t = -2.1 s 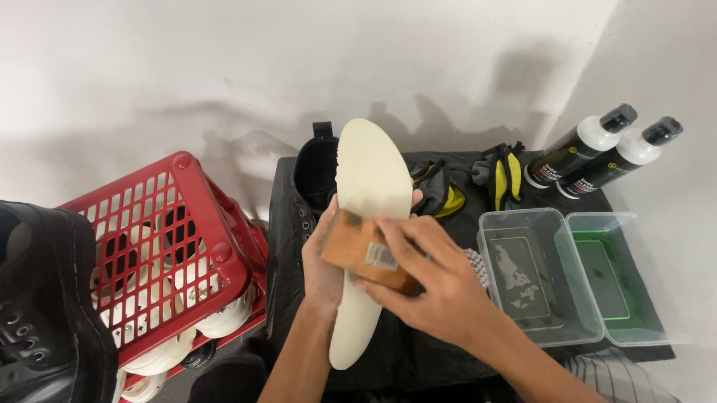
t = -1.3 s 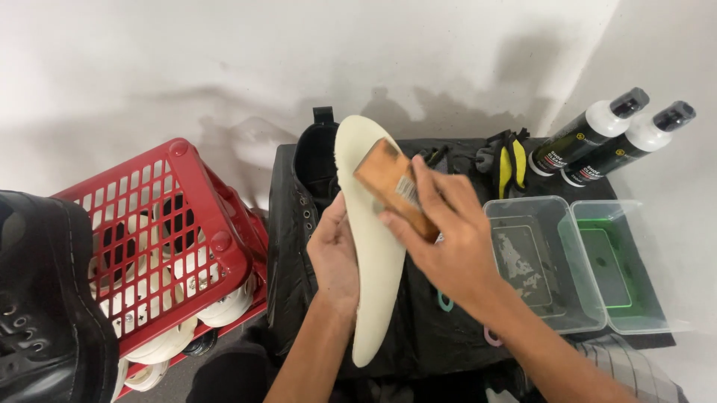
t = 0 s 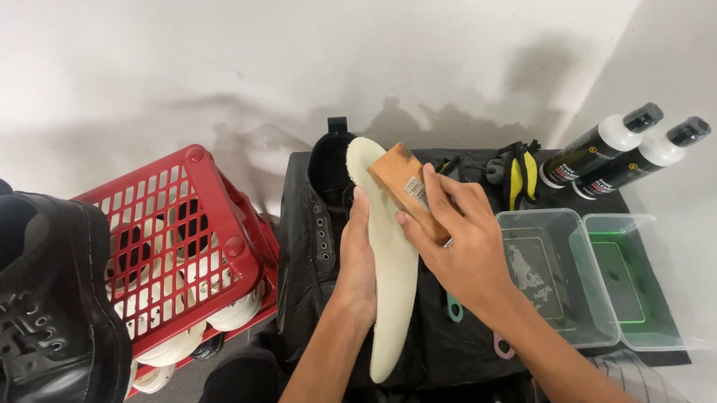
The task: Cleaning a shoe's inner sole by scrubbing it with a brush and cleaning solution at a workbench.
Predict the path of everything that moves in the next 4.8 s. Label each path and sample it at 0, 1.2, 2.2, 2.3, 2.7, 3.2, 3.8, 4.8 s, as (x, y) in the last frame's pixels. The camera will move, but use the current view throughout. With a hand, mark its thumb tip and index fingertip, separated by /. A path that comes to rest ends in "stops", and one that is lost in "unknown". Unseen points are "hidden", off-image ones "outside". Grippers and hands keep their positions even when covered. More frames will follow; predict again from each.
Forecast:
cream shoe insole: (390, 253) (394, 260) (377, 257) (367, 254) (379, 230) (356, 231) (354, 228) (351, 214)
wooden scrub brush: (412, 191) (427, 192) (435, 242) (428, 265) (423, 227) (425, 230) (386, 294) (386, 260)
left hand: (359, 189)/(402, 181) (381, 193)/(408, 180) (342, 184)/(386, 187) (316, 182)/(385, 183) (331, 182)/(408, 181) (284, 177)/(365, 156) (271, 193)/(333, 172) (284, 188)/(395, 161)
right hand: (404, 217)/(426, 169) (423, 219)/(438, 167) (450, 271)/(417, 211) (444, 293)/(402, 236) (420, 257)/(422, 193) (426, 264)/(418, 194) (392, 317)/(375, 254) (378, 270)/(393, 224)

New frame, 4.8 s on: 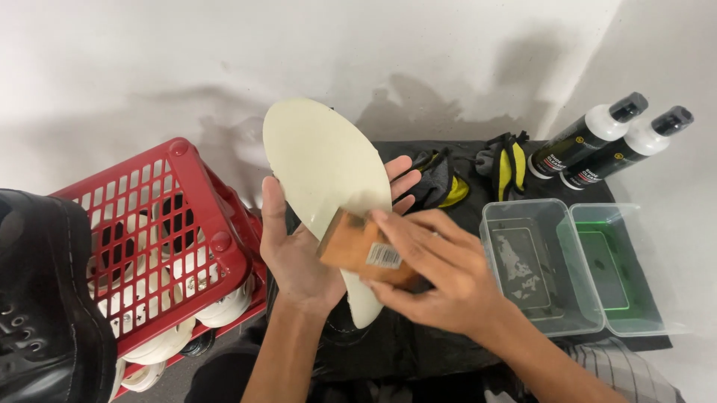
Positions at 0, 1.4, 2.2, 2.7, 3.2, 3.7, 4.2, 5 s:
cream shoe insole: (338, 206) (368, 230) (374, 205) (375, 205) (385, 228) (370, 213) (373, 228) (366, 205)
wooden scrub brush: (374, 252) (374, 244) (392, 222) (388, 230) (421, 205) (390, 237) (395, 256) (384, 254)
left hand: (268, 181)/(382, 152) (311, 183)/(410, 178) (336, 186)/(403, 174) (339, 187)/(405, 178) (356, 193)/(420, 222) (327, 182)/(405, 178) (331, 186)/(406, 184) (325, 205)/(381, 183)
right hand: (367, 263)/(380, 216) (360, 271)/(382, 214) (378, 244)/(400, 190) (374, 255)/(398, 197) (407, 234)/(423, 173) (379, 265)/(392, 207) (378, 285)/(399, 228) (371, 273)/(383, 221)

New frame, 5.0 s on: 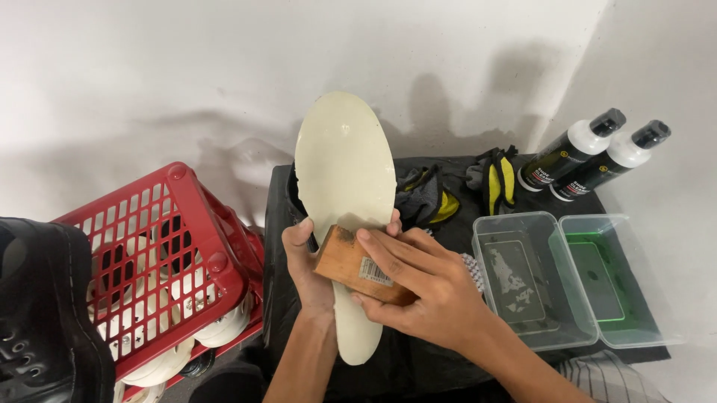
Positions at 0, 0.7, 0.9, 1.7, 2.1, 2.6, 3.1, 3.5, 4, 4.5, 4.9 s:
cream shoe insole: (350, 222) (324, 221) (336, 219) (320, 226) (349, 232) (362, 233) (369, 244) (375, 250) stops
wooden scrub brush: (367, 268) (352, 295) (360, 270) (336, 327) (361, 286) (383, 257) (396, 232) (387, 242) stops
left hand: (309, 223)/(364, 199) (293, 189)/(352, 182) (312, 188)/(364, 188) (292, 203)/(340, 201) (323, 206)/(379, 217) (313, 199)/(391, 191) (337, 210)/(380, 199) (340, 214)/(390, 194) (336, 215)/(385, 196) stops
right hand: (357, 287)/(364, 236) (341, 321)/(350, 261) (347, 292)/(366, 238) (319, 359)/(337, 293) (346, 312)/(365, 255) (366, 281)/(388, 227) (379, 256)/(400, 201) (373, 265)/(388, 211) stops

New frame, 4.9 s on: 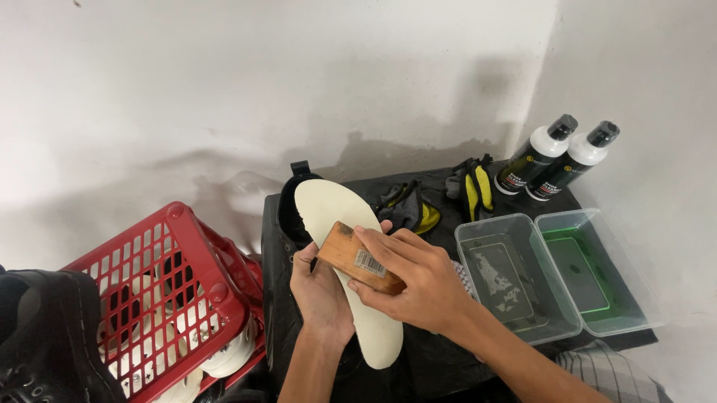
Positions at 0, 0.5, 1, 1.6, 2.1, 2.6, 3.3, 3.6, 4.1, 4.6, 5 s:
cream shoe insole: (358, 268) (358, 268) (366, 273) (357, 268) (351, 259) (354, 268) (359, 273) (351, 270) (343, 272) (356, 273) (353, 274)
wooden scrub brush: (364, 259) (364, 259) (384, 234) (372, 255) (357, 268) (354, 280) (381, 222) (359, 266) (365, 281) (390, 239) (372, 242)
left hand: (317, 242)/(361, 219) (318, 242)/(362, 219) (332, 248)/(371, 244) (319, 243)/(367, 226) (309, 243)/(367, 222) (308, 253)/(351, 237) (333, 247)/(358, 228) (313, 243)/(367, 224) (299, 247)/(367, 229) (323, 258)/(364, 237) (318, 252)/(361, 232)
right hand: (355, 279)/(359, 230) (355, 278)/(359, 231) (370, 255)/(384, 205) (362, 277)/(373, 226) (344, 289)/(360, 235) (337, 298)/(352, 250) (365, 242)/(384, 194) (351, 292)/(359, 245) (353, 299)/(362, 254) (375, 260)/(395, 213) (364, 261)/(363, 225)

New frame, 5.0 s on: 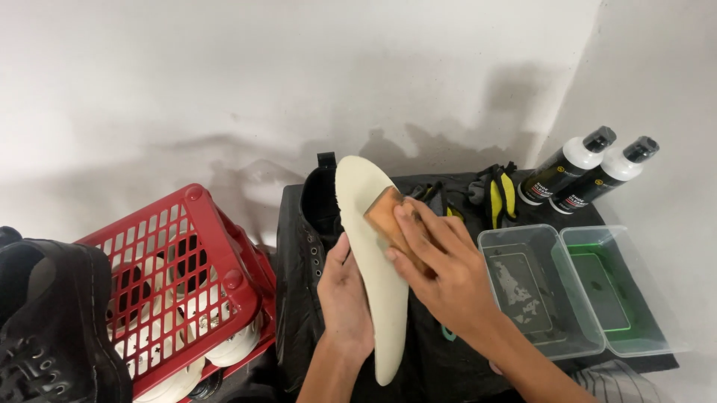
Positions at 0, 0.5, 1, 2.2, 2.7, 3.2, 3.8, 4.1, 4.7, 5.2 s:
cream shoe insole: (379, 262) (383, 261) (386, 264) (375, 256) (387, 270) (386, 272) (380, 273) (393, 276) (385, 273) (386, 274)
wooden scrub brush: (403, 229) (409, 224) (415, 223) (397, 242) (426, 213) (419, 218) (404, 251) (426, 218) (408, 237) (422, 225)
left hand: (347, 236)/(389, 221) (353, 232)/(392, 217) (356, 231)/(394, 231) (340, 231)/(384, 221) (375, 244)/(418, 235) (348, 226)/(420, 246) (336, 231)/(400, 224) (356, 230)/(429, 239) (354, 228)/(412, 231) (351, 225)/(413, 241)
right hand: (392, 249)/(397, 211) (395, 239)/(409, 203) (410, 240)/(413, 201) (386, 266)/(392, 222) (416, 232)/(428, 189) (416, 239)/(418, 196) (396, 270)/(398, 232) (418, 231)/(425, 197) (399, 258)/(407, 218) (410, 243)/(419, 207)

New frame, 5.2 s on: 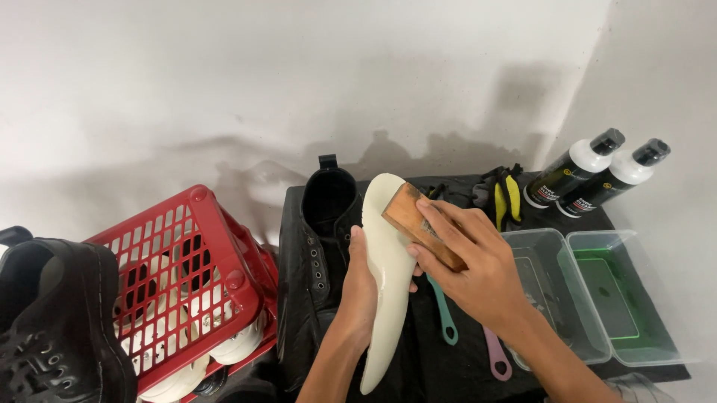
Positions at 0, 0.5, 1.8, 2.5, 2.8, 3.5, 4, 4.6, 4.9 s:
cream shoe insole: (390, 275) (391, 280) (391, 286) (384, 282) (366, 270) (369, 260) (367, 258) (370, 263) (382, 278)
wooden scrub brush: (426, 226) (428, 228) (421, 234) (405, 246) (382, 272) (398, 241) (381, 269) (386, 270) (421, 236)
left hand: (355, 225)/(418, 242) (354, 227)/(413, 259) (353, 225)/(408, 261) (341, 224)/(393, 226) (306, 228)/(370, 200) (321, 228)/(378, 213) (316, 226)/(394, 218) (309, 233)/(389, 217) (371, 224)/(383, 224)
right hand: (414, 245)/(423, 208) (414, 247)/(424, 208) (409, 255)/(415, 214) (395, 267)/(400, 227) (374, 297)/(375, 254) (380, 258)/(393, 219) (365, 289)/(383, 251) (371, 292)/(381, 253) (405, 258)/(424, 214)

